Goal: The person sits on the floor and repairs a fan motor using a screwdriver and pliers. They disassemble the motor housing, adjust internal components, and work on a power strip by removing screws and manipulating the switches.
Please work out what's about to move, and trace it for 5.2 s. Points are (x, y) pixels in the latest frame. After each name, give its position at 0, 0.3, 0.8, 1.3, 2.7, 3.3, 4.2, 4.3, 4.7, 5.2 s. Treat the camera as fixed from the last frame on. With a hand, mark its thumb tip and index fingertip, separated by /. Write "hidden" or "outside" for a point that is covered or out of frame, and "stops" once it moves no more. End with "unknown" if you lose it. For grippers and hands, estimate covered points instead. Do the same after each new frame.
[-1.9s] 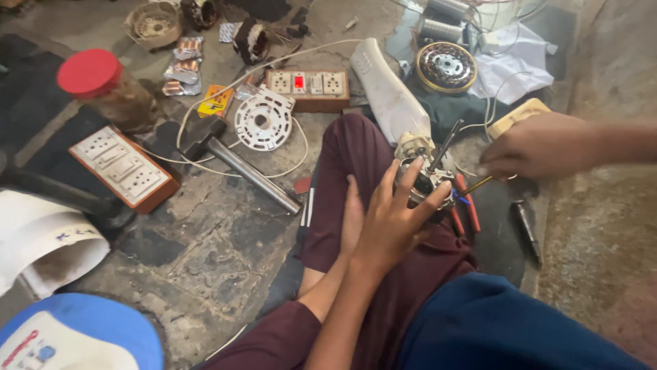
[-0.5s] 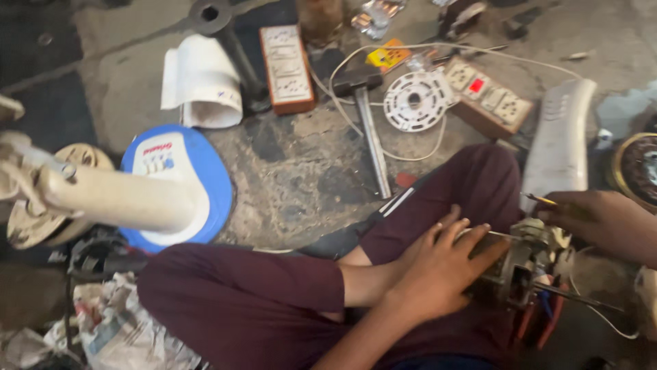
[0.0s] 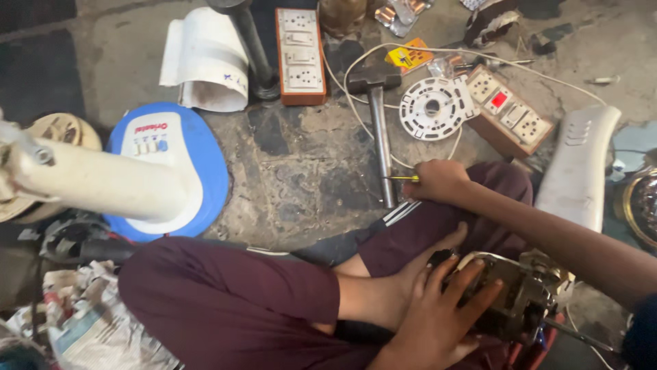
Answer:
metal fan motor: (508, 298) (501, 303) (504, 304) (508, 313) (503, 299) stops
yellow tester screwdriver: (408, 179) (420, 159) (403, 181) (401, 179) (552, 265) (504, 336) outside outside outside outside
left hand: (483, 345)/(500, 287) (486, 346)/(497, 291) (480, 350)/(496, 301) (475, 352)/(475, 320) (455, 317)/(452, 313) (472, 366)/(472, 345) (496, 338)/(496, 333) (501, 340)/(498, 336) (505, 347)/(504, 342) (512, 346)/(511, 345)
right hand: (406, 193)/(425, 181) (417, 167)/(423, 162) (414, 196)/(418, 187) (409, 194)/(413, 186) (555, 294)/(543, 256) (500, 366)/(500, 351) outside outside outside outside

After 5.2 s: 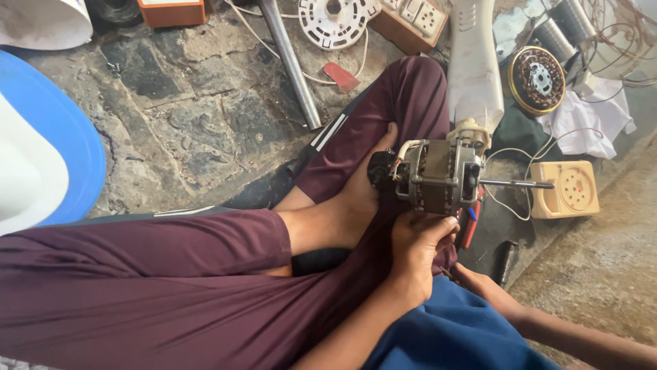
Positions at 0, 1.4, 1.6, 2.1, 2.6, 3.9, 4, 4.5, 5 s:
yellow tester screwdriver: (448, 273) hidden hidden hidden (269, 223) (217, 343) (214, 355) (233, 347) (249, 359)
left hand: (452, 219)/(451, 219) (421, 204)/(409, 196) (401, 214)/(386, 202) (331, 273)/(303, 263) (239, 307)/(223, 315) outside outside outside outside
right hand: (449, 299)/(440, 271) (416, 249)/(408, 224) (386, 232)/(380, 209) (323, 231)/(326, 217) (249, 244)/(249, 240) outside/(210, 368) outside outside/(221, 369) outside

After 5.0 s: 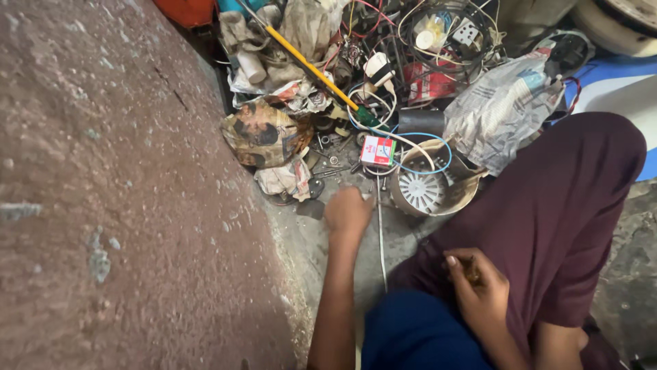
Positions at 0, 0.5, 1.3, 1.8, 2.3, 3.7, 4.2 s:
yellow tester screwdriver: (472, 272) (467, 267) (480, 257) hidden hidden (463, 244) outside
long metal bolts: hidden hidden hidden hidden hidden (411, 192) outside
crumpled stained brown paper: (262, 134) (262, 134) (338, 134) (311, 130) (294, 159) (344, 144) (344, 144)
left hand: (367, 196)/(359, 196) (344, 194)/(336, 188) (358, 167)/(351, 157) (325, 150)/(326, 151) (315, 183)/(315, 189) (394, 197)/(407, 181) outside
right hand: (452, 257)/(450, 253) (450, 253)/(449, 249) (462, 243)/(461, 239) (367, 197)/(362, 178) (344, 205)/(336, 193) (431, 247)/(422, 239) outside

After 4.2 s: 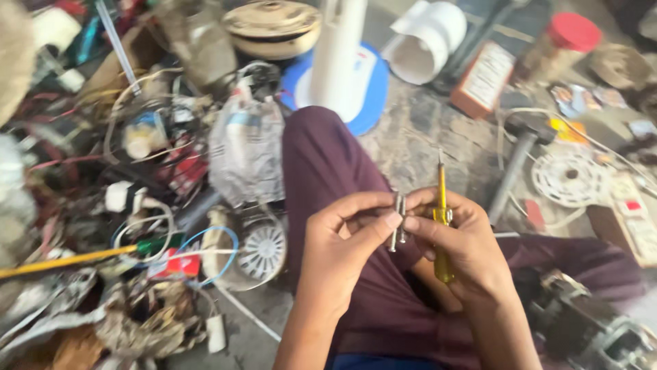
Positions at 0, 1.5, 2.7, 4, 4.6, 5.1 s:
yellow tester screwdriver: (442, 218) hidden (488, 306) (496, 283) (535, 301) (549, 306)
long metal bolts: (397, 221) hidden hidden (435, 249) (454, 262) (470, 269)
left hand: (391, 220)/(391, 200) (533, 269)/(544, 275) (448, 272)/(443, 276) (455, 255)/(458, 250) (466, 269)/(478, 256) (487, 276)/(500, 264)
right hand: (411, 225)/(407, 206) (527, 335)/(532, 328) (470, 294)/(476, 286) (460, 267)/(464, 258) (491, 283)/(495, 274) (498, 284)/(500, 278)

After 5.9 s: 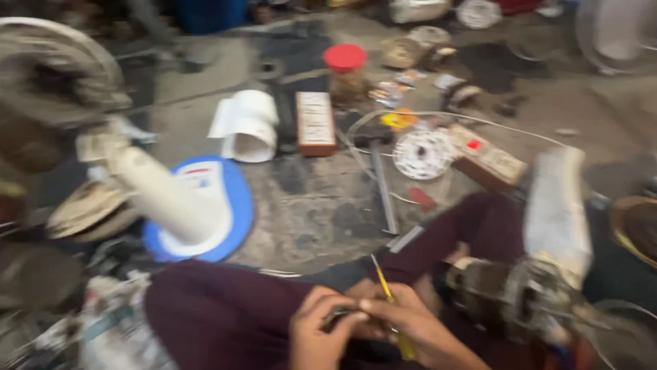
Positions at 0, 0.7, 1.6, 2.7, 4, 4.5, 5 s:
yellow tester screwdriver: (393, 308) (342, 218) (342, 198) (323, 194) stops
orange power strip with two white switches: (315, 122) (315, 122) (315, 122) (315, 122) (323, 131) (313, 224) (282, 244)
long metal bolts: (341, 314) (309, 242) hidden hidden (253, 236) hidden hidden
left hand: (362, 317)/(351, 306) (318, 246)/(317, 241) (265, 231)/(268, 228) (267, 253)/(258, 259) (293, 247)/(284, 251) (283, 206)/(276, 202) (245, 239)/(228, 227)
right hand: (367, 305)/(365, 314) (338, 255)/(339, 250) (358, 220)/(359, 205) (334, 267)/(331, 257) (301, 147)/(341, 128) (322, 248)/(332, 206) (282, 173)/(268, 169)

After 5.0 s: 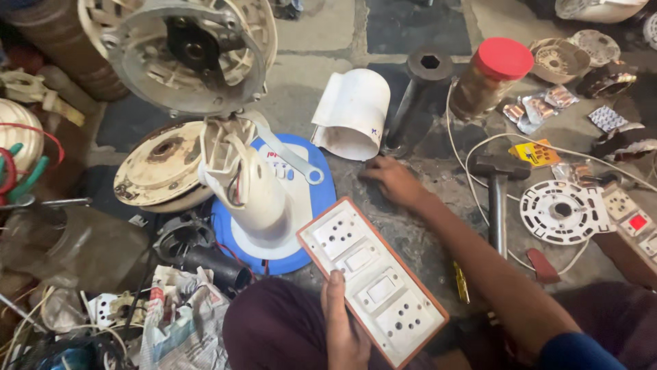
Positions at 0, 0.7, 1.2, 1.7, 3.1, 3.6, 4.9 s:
orange power strip with two white switches: (372, 283) (361, 316) (354, 320) (346, 318) (477, 272) (459, 278) outside
left hand: (354, 295)/(331, 266) (356, 287)/(342, 263) (334, 297)/(333, 274) (338, 289)/(338, 265) (457, 259)/(446, 241) (469, 239)/(457, 222) (420, 281)/(403, 262)
right hand: (380, 184)/(366, 175) (376, 184)/(381, 182) (369, 186)/(367, 179) (369, 187)/(372, 183) (416, 269)/(410, 258) (441, 290)/(436, 288) (448, 241)/(448, 236)

